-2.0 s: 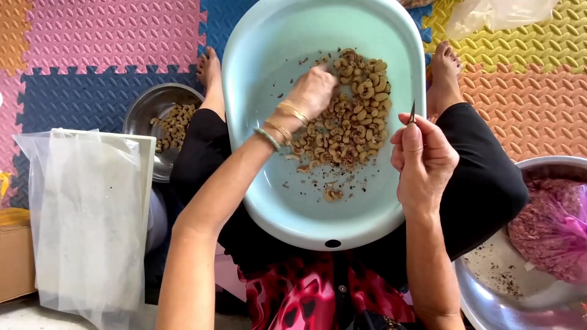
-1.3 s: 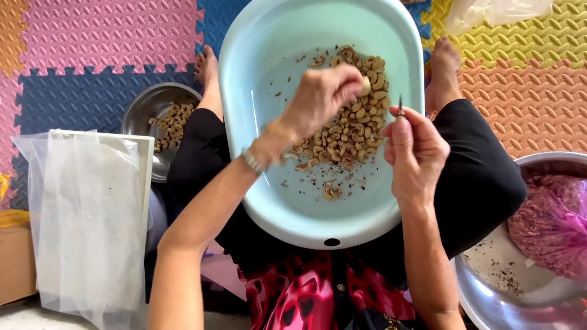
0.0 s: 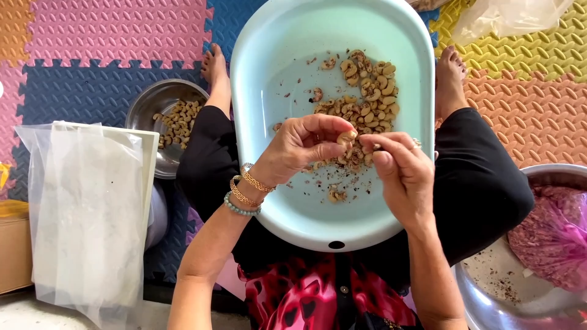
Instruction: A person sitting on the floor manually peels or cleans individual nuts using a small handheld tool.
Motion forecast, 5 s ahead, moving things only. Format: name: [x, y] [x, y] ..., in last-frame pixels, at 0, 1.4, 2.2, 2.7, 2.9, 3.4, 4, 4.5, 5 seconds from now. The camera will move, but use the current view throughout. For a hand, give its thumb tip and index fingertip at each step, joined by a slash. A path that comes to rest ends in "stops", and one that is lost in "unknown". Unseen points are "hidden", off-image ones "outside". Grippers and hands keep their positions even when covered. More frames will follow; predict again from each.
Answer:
left hand: [341, 151]/[347, 128] [343, 153]/[347, 133] [344, 151]/[349, 130] [341, 148]/[349, 130] [341, 148]/[348, 128] [342, 148]/[346, 127] [341, 146]/[348, 128] [346, 152]/[353, 131] [337, 138]/[349, 125]
right hand: [376, 149]/[362, 138] [368, 153]/[360, 144] [367, 149]/[360, 146] [366, 155]/[360, 147] [371, 150]/[362, 144] [369, 149]/[360, 143] [373, 150]/[364, 144] [367, 151]/[358, 147] [376, 151]/[363, 145]

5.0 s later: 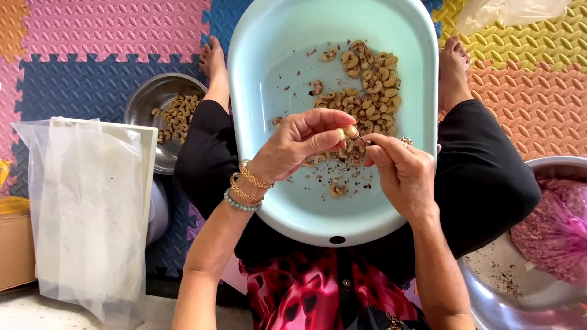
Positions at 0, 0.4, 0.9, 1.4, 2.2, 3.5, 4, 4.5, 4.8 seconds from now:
small peeling knife with black handle: [368, 141] [364, 141] [361, 139] [366, 144] [378, 128] [376, 131] [371, 135] stops
cashew nut: [349, 132] [347, 130] [347, 130] [341, 124] [156, 110] [157, 113] hidden hidden hidden
left hand: [335, 133]/[348, 120] [335, 126]/[345, 120] [339, 133]/[341, 124] [330, 124]/[341, 110] [155, 121]/[151, 107] [163, 122]/[154, 112] [249, 111]/[257, 102] [314, 113]/[317, 121] [316, 113]/[328, 115]
right hand: [376, 146]/[362, 140] [372, 143]/[360, 139] [369, 143]/[359, 141] [377, 147]/[360, 153] [385, 133]/[370, 137] [382, 133]/[369, 136] [377, 141]/[365, 142] stops

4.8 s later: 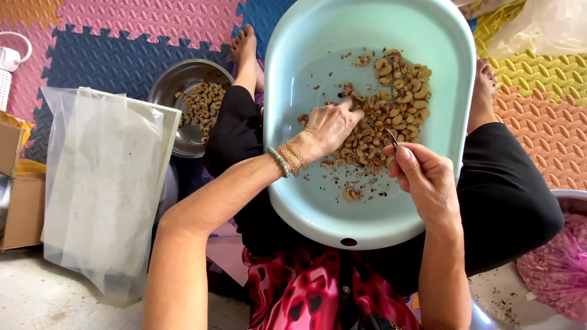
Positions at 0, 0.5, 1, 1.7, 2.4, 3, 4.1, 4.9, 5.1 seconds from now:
cashew nut: hidden [367, 134] [381, 143] [379, 128] [382, 127] [379, 124] [380, 120] stops
left hand: [340, 116]/[351, 120] [365, 135]/[364, 131] [376, 143]/[381, 136] [371, 130]/[375, 122] [374, 132]/[377, 123] [367, 130]/[370, 117] stops
right hand: [403, 150]/[387, 152] [394, 147]/[393, 139] [393, 145]/[390, 144] [398, 150]/[392, 137] [396, 146]/[395, 133] [397, 147]/[394, 137] [389, 142]/[388, 131] stops

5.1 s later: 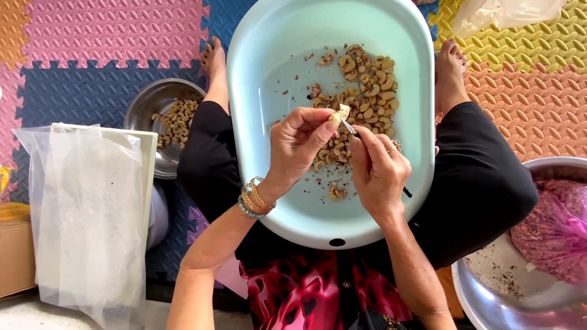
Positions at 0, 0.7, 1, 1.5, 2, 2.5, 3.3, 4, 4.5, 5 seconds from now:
small peeling knife with black handle: [356, 134] [355, 136] [354, 135] [363, 122] [353, 136] [366, 122] [355, 142] [362, 130] [354, 141] [356, 137]
cashew nut: [340, 114] [340, 118] [339, 119] [342, 128] [338, 117] [341, 123] [340, 124] [344, 132] [340, 124] [340, 123]
left hand: [334, 126]/[330, 116] [334, 130]/[331, 121] [333, 129]/[331, 122] [337, 138]/[334, 131] [330, 127]/[329, 120] [328, 127]/[330, 114] [337, 135]/[338, 118] [341, 144]/[340, 126] [339, 134]/[338, 116] [340, 134]/[338, 118]
right hand: [359, 138]/[354, 128] [358, 139]/[353, 128] [357, 141]/[353, 130] [366, 127]/[362, 115] [355, 141]/[352, 131] [365, 128]/[360, 120] [359, 146]/[354, 131] [366, 135]/[360, 121] [359, 146]/[354, 133] [361, 140]/[357, 128]

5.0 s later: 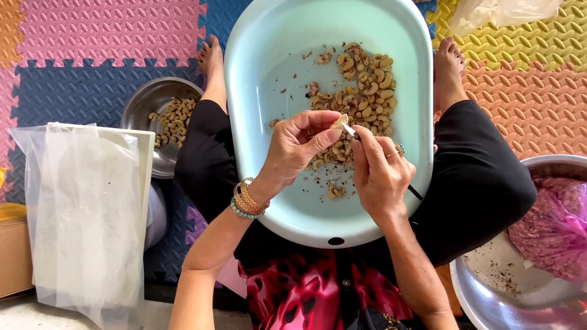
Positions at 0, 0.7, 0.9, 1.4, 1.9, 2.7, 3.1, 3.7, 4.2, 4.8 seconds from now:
cashew nut: [339, 122] [341, 129] [339, 121] [340, 122] [339, 125] [334, 127] [337, 127] [339, 128] [338, 131] [344, 141]
left hand: [340, 133]/[337, 117] [336, 136]/[339, 121] [332, 129]/[336, 114] [336, 131]/[339, 115] [335, 135]/[335, 117] [335, 139]/[330, 124] [337, 136]/[337, 121] [339, 141]/[335, 126] [338, 143]/[335, 126] [343, 154]/[343, 137]

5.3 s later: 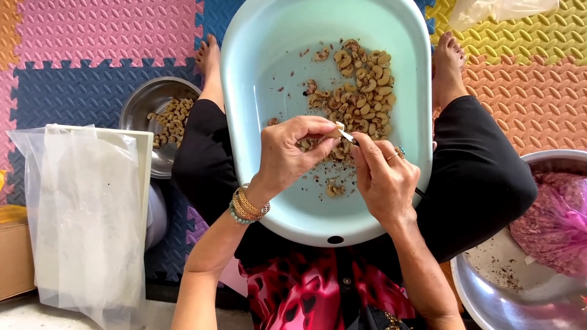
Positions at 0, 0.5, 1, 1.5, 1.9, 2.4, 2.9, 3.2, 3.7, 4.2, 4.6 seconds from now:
left hand: [336, 140]/[334, 127] [334, 139]/[335, 113] [334, 136]/[338, 120] [335, 147]/[338, 122] [336, 154]/[336, 127] [334, 150]/[336, 125] [333, 150]/[335, 127] [337, 148]/[337, 123] [335, 141]/[332, 121] [336, 143]/[333, 125] [337, 144]/[334, 126]

